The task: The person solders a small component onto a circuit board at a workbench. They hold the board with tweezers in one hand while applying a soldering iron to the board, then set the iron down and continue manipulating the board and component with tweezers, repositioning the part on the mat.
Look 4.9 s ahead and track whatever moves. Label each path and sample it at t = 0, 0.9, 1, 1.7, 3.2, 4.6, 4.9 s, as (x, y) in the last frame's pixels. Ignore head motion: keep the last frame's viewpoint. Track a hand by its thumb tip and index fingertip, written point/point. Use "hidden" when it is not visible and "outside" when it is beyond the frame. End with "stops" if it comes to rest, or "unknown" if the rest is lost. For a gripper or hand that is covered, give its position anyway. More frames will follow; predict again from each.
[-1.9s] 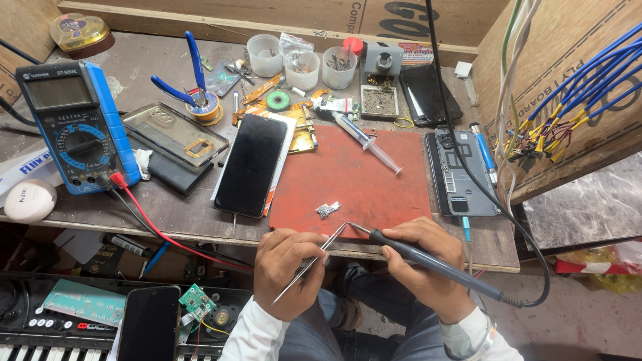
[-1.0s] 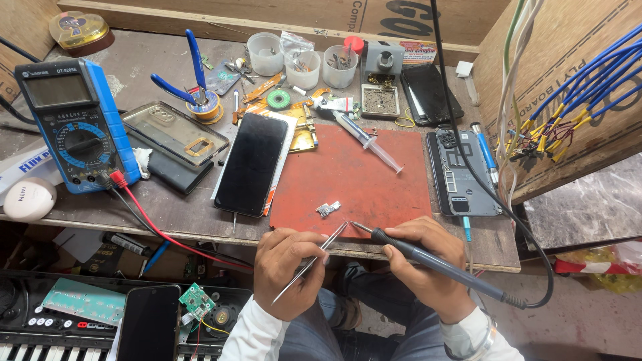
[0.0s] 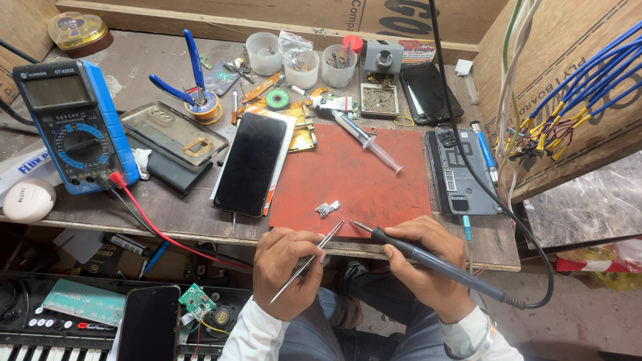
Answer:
grey soldering iron: (437, 263) (437, 260) (437, 257) (447, 152) (405, 52) stops
metal tweezers: (306, 263) (309, 259) (309, 258) (318, 247) (323, 233) stops
left hand: (321, 253)/(314, 251) (323, 251)/(317, 249) (323, 250)/(317, 247) (329, 241)/(326, 239) (333, 228)/(329, 226) stops
right hand: (389, 247)/(391, 231) (389, 243)/(392, 227) (390, 240)/(395, 223) (427, 149)/(424, 128) (398, 109)/(390, 106) unknown

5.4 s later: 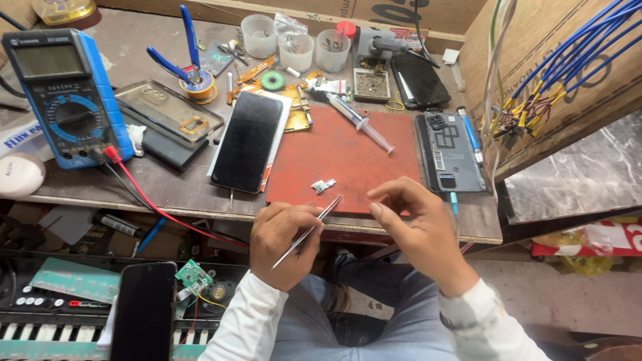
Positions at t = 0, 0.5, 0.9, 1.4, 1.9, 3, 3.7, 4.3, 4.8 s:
metal tweezers: (306, 232) (305, 233) (305, 233) (302, 234) (304, 232) (315, 253) (366, 241) (395, 209) (387, 223)
left hand: (318, 225)/(315, 224) (318, 226)/(314, 224) (317, 227)/(313, 224) (314, 226)/(311, 223) (316, 226)/(312, 224) (330, 242)/(316, 239) (336, 253)/(308, 241) (312, 195)/(303, 171) (315, 198)/(306, 179)
right hand: (374, 211)/(371, 203) (354, 207)/(345, 198) (352, 203)/(345, 196) (354, 204)/(346, 198) (355, 198)/(349, 192) (332, 251)/(326, 231) (350, 239)/(350, 229) (371, 202)/(376, 196) (360, 213)/(361, 202)

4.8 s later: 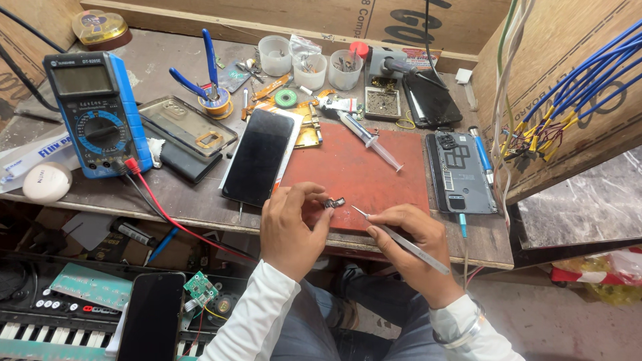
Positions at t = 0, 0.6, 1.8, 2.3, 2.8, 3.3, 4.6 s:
metal tweezers: (400, 240) (396, 245) (386, 244) (386, 244) (386, 245) (387, 245) (400, 243)
right hand: (373, 229)/(374, 218) (373, 236)/(372, 223) (361, 239)/(365, 227) (360, 240)/(363, 228) (361, 240)/(364, 228) (363, 239)/(363, 229) (376, 232)/(379, 222)

